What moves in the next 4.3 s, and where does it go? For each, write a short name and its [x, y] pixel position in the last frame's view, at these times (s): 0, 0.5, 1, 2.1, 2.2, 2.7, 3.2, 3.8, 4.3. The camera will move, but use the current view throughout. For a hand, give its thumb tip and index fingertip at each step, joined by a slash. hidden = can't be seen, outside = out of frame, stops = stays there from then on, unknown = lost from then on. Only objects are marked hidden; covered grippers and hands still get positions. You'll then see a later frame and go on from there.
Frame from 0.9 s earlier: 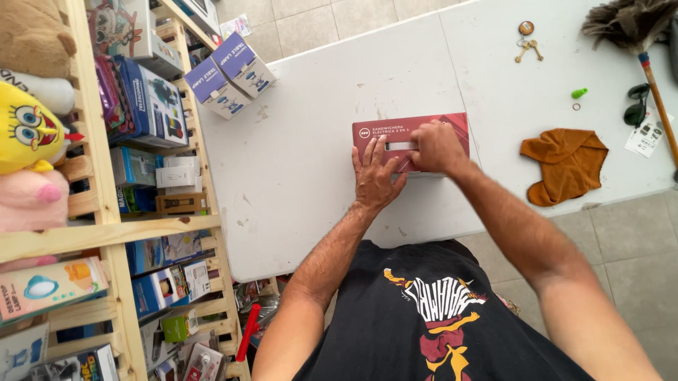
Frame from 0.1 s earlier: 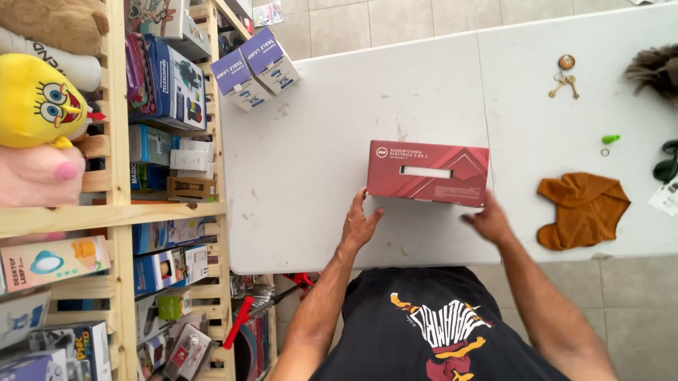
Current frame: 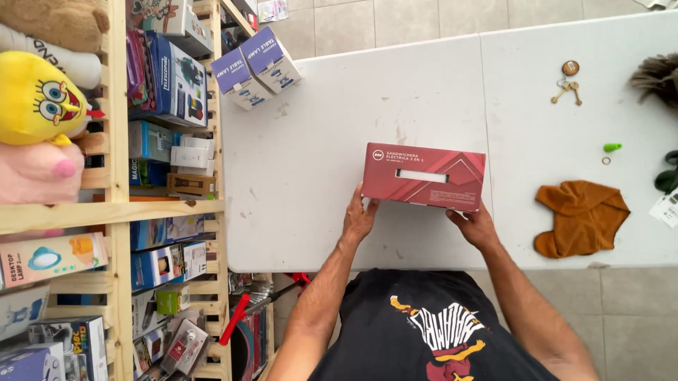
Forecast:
red and white sandwich maker box: [424, 178] [411, 137] [393, 107] [357, 85] [363, 85] [396, 141] [400, 149] [379, 103] [381, 100]
left hand: [379, 195]/[364, 181] [373, 162]/[360, 158] [362, 138]/[338, 118] [324, 114]/[310, 109] [326, 114]/[313, 108] [362, 181]/[346, 163] [370, 207]/[341, 180] [343, 143]/[318, 121] [333, 138]/[331, 142]
right hand: [444, 212]/[462, 194] [436, 165]/[455, 125] [412, 91]/[422, 90] [375, 93]/[393, 78] [377, 94]/[388, 90] [419, 151]/[421, 150] [426, 179]/[436, 170] [394, 137]/[389, 110] [400, 130]/[403, 125]

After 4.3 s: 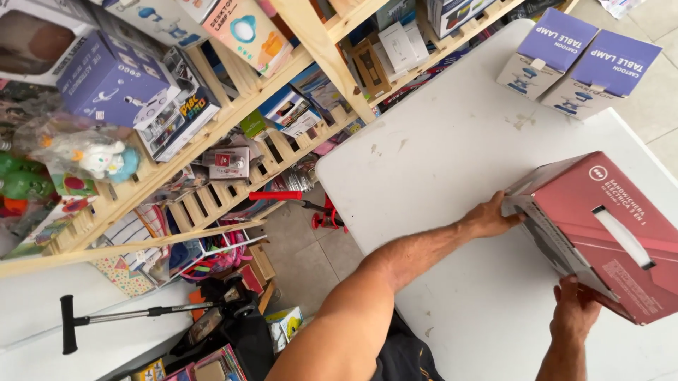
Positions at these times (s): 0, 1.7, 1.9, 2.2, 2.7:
red and white sandwich maker box: [599, 235] hidden [617, 176] [665, 136] outside
left hand: [524, 214]/[508, 201] [560, 63]/[616, 63] [552, 58]/[613, 65] [548, 53]/[618, 58] [503, 174]/[525, 140]

